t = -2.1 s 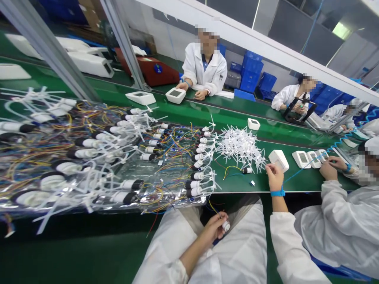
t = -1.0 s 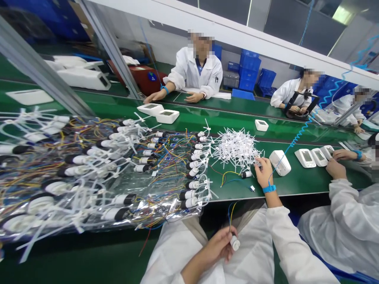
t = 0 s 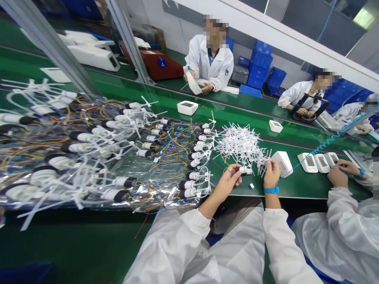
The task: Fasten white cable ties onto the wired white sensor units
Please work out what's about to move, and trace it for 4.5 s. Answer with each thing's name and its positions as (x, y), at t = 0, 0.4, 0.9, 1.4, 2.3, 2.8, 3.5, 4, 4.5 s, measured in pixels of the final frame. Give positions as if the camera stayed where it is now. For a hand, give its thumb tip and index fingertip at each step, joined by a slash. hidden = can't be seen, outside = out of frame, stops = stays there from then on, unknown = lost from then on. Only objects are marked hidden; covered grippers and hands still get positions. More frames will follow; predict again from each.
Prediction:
white cross-shaped cable tie: (267, 160) (258, 169) (255, 173) (255, 173) (257, 174) (256, 175) stops
left hand: (243, 170)/(240, 168) (242, 169)/(239, 170) (246, 174)/(244, 172) (243, 172)/(242, 172) (243, 175)/(243, 173) (243, 174)/(244, 173) (243, 176)/(244, 175) (242, 176)/(243, 176) (242, 179)/(242, 178)
right hand: (269, 160)/(267, 159) (259, 169)/(257, 167) (251, 172)/(251, 173) (251, 172)/(255, 175) (248, 175)/(255, 174) (248, 175)/(255, 174) (247, 176)/(254, 175) (246, 176)/(247, 176) (246, 176)/(246, 178)

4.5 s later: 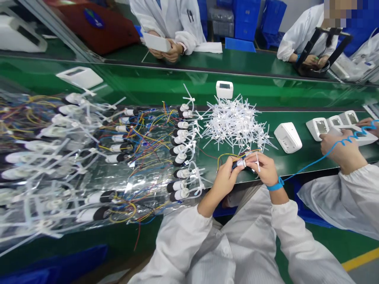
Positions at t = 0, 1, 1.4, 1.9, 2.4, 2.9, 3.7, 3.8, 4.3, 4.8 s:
white and black wired sensor unit: (239, 164) (237, 155) (239, 154) (236, 152) (232, 149) (235, 151) stops
white cross-shaped cable tie: (258, 163) (258, 155) (258, 155) (257, 155) (254, 155) (253, 156) (252, 156) (251, 156) hidden hidden
left hand: (242, 165)/(242, 163) (240, 160)/(235, 149) (241, 160)/(238, 150) (237, 157)/(233, 148) (235, 157)/(230, 146) (232, 155)/(227, 144) (238, 160)/(234, 156) (240, 162)/(235, 159) (241, 162)/(238, 156) (243, 161)/(240, 158)
right hand: (246, 163)/(246, 165) (259, 155)/(261, 154) (261, 157)/(262, 155) (259, 159)/(260, 157) (256, 159)/(256, 156) (251, 160)/(254, 155) (246, 160)/(251, 158) (246, 161)/(252, 159) (242, 160)/(243, 158) (243, 159)/(248, 157)

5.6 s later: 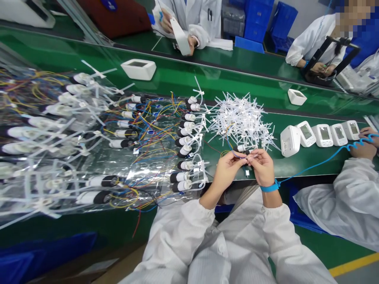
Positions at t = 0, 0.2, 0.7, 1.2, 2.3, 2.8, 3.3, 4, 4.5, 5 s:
left hand: (248, 159)/(246, 157) (248, 160)/(246, 158) (246, 159)/(247, 157) (247, 159)/(246, 158) (244, 162)/(242, 163) (243, 161)/(238, 160) (245, 163)/(240, 164) (243, 160)/(239, 160) (243, 158)/(241, 155) (246, 160)/(238, 150)
right hand: (248, 158)/(251, 154) (248, 158)/(251, 153) (248, 158)/(250, 150) (246, 158)/(248, 153) (254, 158)/(255, 149) (253, 157)/(251, 153) (248, 160)/(250, 156) (256, 153)/(261, 146) (253, 152)/(253, 151) (262, 152)/(261, 151)

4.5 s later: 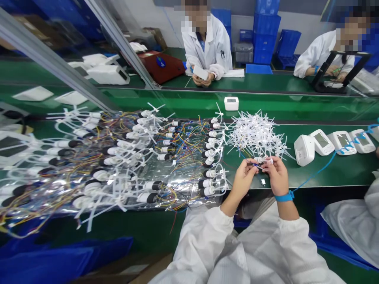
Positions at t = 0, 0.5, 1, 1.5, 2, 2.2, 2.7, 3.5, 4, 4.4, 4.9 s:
white and black wired sensor unit: (258, 160) (261, 157) (263, 160) (263, 158) (259, 162) (260, 161) (265, 157) (267, 162) (264, 159) (221, 144) (137, 169)
white cross-shaped cable tie: (269, 162) (276, 160) (274, 161) (276, 159) (273, 163) (273, 163) (276, 159) (274, 161) (271, 157) (210, 134) hidden
left hand: (258, 166)/(256, 164) (261, 168)/(253, 159) (262, 171)/(258, 160) (262, 170)/(259, 167) (260, 167)/(252, 170) (260, 167)/(253, 166) (266, 194)/(264, 188) (264, 161)/(265, 160) (262, 167)/(264, 160) (229, 152)/(231, 150) (154, 164)/(148, 167)
right hand: (267, 160)/(267, 159) (276, 160)/(274, 159) (276, 161)/(274, 158) (280, 158)/(275, 157) (275, 161)/(272, 161) (275, 161)/(273, 160) (278, 158)/(275, 158) (277, 161)/(275, 158) (279, 161)/(275, 155) (278, 160)/(276, 155) (273, 161)/(271, 157)

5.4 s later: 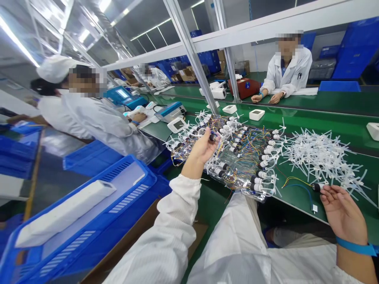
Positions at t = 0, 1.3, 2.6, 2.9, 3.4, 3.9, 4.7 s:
right hand: (335, 191)/(333, 187) (335, 193)/(333, 189) (336, 193)/(333, 189) (336, 193)/(333, 189) (335, 191)/(332, 188) (334, 194)/(333, 192) (315, 190)/(317, 184)

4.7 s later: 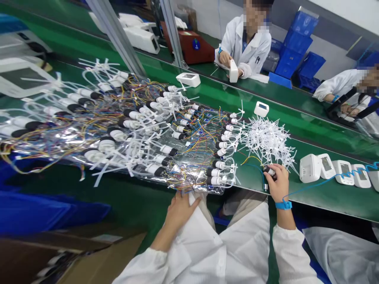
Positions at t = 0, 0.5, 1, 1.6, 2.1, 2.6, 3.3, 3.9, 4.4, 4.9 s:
white cross-shaped cable tie: hidden hidden hidden hidden hidden (278, 168) (281, 172) (288, 176) (282, 179) (277, 179)
left hand: (198, 196)/(187, 188) (212, 213)/(213, 201) unknown
right hand: (266, 172)/(267, 167) (268, 172)/(267, 169) (271, 172)/(266, 167) (273, 172)/(270, 165) (279, 173)/(276, 166) (280, 173)/(276, 169) (282, 174)/(284, 172) (291, 175)/(292, 177) (285, 173)/(284, 177) (272, 177)/(271, 176)

